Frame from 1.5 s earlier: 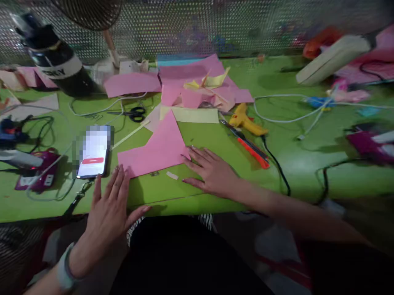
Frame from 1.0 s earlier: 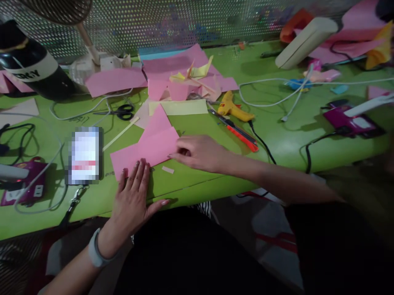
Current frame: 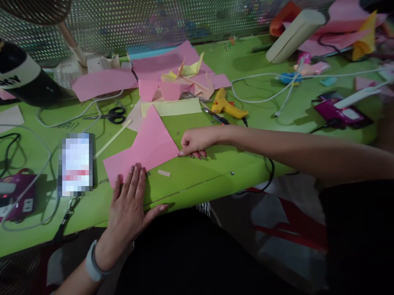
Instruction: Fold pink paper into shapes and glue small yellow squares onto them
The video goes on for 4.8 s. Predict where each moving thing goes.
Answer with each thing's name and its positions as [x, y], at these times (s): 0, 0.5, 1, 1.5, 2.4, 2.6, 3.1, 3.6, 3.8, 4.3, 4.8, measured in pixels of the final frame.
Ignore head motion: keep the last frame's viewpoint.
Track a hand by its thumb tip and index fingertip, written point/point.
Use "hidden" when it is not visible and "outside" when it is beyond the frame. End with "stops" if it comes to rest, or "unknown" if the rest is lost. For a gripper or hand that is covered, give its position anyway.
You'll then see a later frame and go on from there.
pink paper folded into a triangle: [151, 141] [161, 138] [163, 136] [161, 139] [159, 139] [159, 137] [161, 128] stops
red and black utility knife: [219, 119] [219, 119] [219, 119] [219, 119] [219, 119] [219, 119] [224, 124] [214, 128] [207, 128] [205, 131] [206, 144]
left hand: [167, 205]/[145, 168] [165, 198]/[154, 162] [173, 161]/[159, 175] [152, 170]/[136, 185] [120, 182]/[106, 207] [136, 165]/[131, 170] [172, 169]/[171, 138] [174, 174]/[173, 144] [174, 174]/[174, 144] [173, 175]/[176, 145] [174, 176]/[178, 146]
right hand: [178, 159]/[192, 157] [173, 160]/[187, 157] [170, 163]/[185, 158] [172, 161]/[185, 160] [172, 160]/[184, 159] [186, 143]/[194, 146] [227, 128]/[229, 128] [217, 134]/[216, 129] [211, 133]/[206, 128] [210, 133]/[203, 130] [211, 146]/[201, 142]

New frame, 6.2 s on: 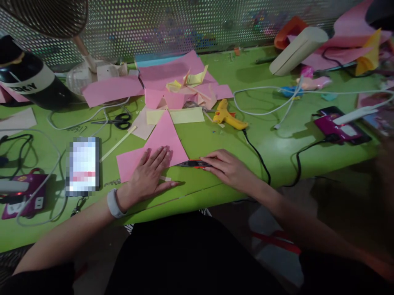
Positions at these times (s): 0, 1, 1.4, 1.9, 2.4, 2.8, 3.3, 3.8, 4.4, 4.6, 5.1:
pink paper folded into a triangle: [165, 139] [165, 145] [166, 147] [165, 147] [165, 148] [165, 149] [166, 148] [165, 148] [164, 148] [164, 148] [161, 142]
red and black utility knife: [198, 164] [190, 168] [184, 171] [174, 174] [165, 176] [159, 179] [155, 181] [153, 182] [149, 183] [149, 200] [220, 150]
left hand: [176, 183]/[175, 151] [148, 170]/[156, 155] [140, 168]/[153, 151] [138, 166]/[154, 154] [138, 167]/[155, 156] [138, 167]/[154, 156] [138, 168]/[155, 157] [139, 168]/[154, 156] [140, 169]/[153, 156] [139, 168]/[153, 156] [145, 170]/[143, 147]
right hand: [207, 168]/[198, 162] [200, 172]/[190, 165] [190, 175]/[182, 166] [184, 177]/[175, 172] [175, 180]/[167, 175] [169, 182]/[162, 179] [165, 183]/[159, 180] [162, 184]/[157, 182] [157, 188]/[154, 186] [164, 195]/[156, 194] [225, 154]/[218, 148]

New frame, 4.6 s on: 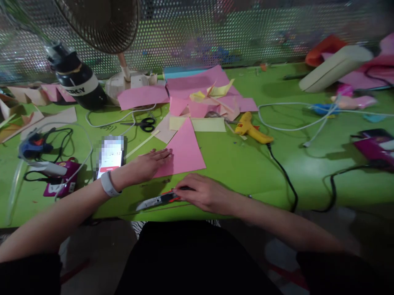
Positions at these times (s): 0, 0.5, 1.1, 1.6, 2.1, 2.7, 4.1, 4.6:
pink paper folded into a triangle: [185, 151] [183, 145] [182, 136] [187, 134] [187, 145] [186, 145] [181, 157] [168, 148]
pink paper offcut strip: hidden [171, 162] [173, 160] [186, 160] [245, 112] [227, 71] [199, 78] [199, 78]
red and black utility knife: [169, 197] [243, 159] hidden hidden [252, 162] stops
left hand: [159, 167]/[173, 158] [166, 169]/[165, 148] [165, 165]/[171, 144] [164, 158]/[168, 153] [178, 170]/[182, 150] [181, 174]/[186, 153] [158, 163]/[174, 153] [154, 149]/[157, 144]
right hand: [184, 195]/[175, 194] [249, 164]/[241, 157] [187, 154]/[181, 139] [197, 148]/[193, 152] [267, 125]/[257, 125] [240, 90]/[244, 87] [214, 147]/[204, 130] [207, 159]/[200, 145]

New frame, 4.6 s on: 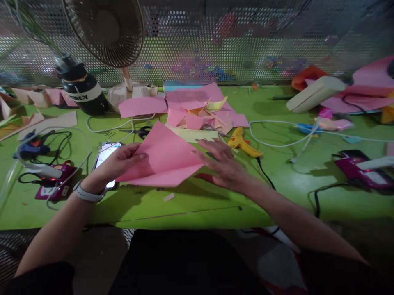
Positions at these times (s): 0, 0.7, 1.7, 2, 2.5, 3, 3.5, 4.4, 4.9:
pink paper folded into a triangle: [164, 157] [176, 168] [185, 179] [182, 178] [175, 168] [176, 169] [176, 172] [175, 167] [179, 168]
left hand: [150, 158]/[154, 154] [161, 171]/[163, 152] [176, 191]/[182, 183] [176, 192]/[181, 182] [163, 176]/[173, 172] [166, 179]/[175, 176] [166, 178]/[174, 175] [170, 182]/[177, 178] [162, 173]/[171, 169]
right hand: [201, 170]/[194, 157] [194, 170]/[194, 154] [198, 178]/[190, 173] [205, 177]/[192, 178] [197, 169]/[185, 172] [196, 171]/[184, 173] [192, 181]/[181, 182] [197, 183]/[186, 175] [199, 174]/[189, 175]

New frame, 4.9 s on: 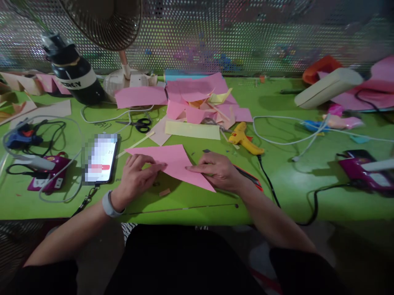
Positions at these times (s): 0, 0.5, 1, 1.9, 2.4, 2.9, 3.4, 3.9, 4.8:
pink paper folded into a triangle: [175, 163] [173, 159] [168, 158] [174, 160] stops
left hand: [157, 168]/[166, 164] [155, 176]/[165, 163] [155, 166]/[158, 153] [165, 188]/[171, 188] [164, 178]/[166, 176] [163, 174]/[160, 174] [183, 213]/[185, 179] [182, 217]/[182, 174] [182, 215]/[183, 172]
right hand: [195, 170]/[185, 171] [197, 176]/[186, 177] [190, 193]/[180, 182] [193, 180]/[181, 182] [184, 180]/[184, 180] [183, 176]/[189, 178] [184, 175]/[188, 177] [184, 176]/[189, 178] [191, 172]/[198, 175]

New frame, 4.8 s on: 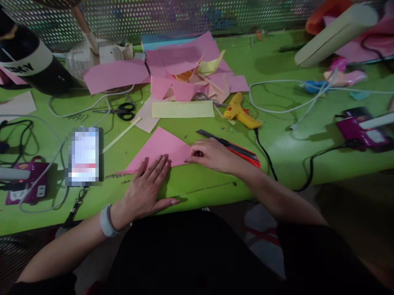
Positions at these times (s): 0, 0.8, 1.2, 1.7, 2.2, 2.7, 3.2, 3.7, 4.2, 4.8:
right hand: [183, 159]/[192, 160] [172, 192]/[168, 161] [170, 200]/[167, 161] [171, 199]/[168, 161] [171, 198]/[169, 161] [171, 198]/[169, 161] [177, 195]/[174, 158] [198, 187]/[200, 151] [194, 170]/[196, 148] [163, 173]/[175, 171]

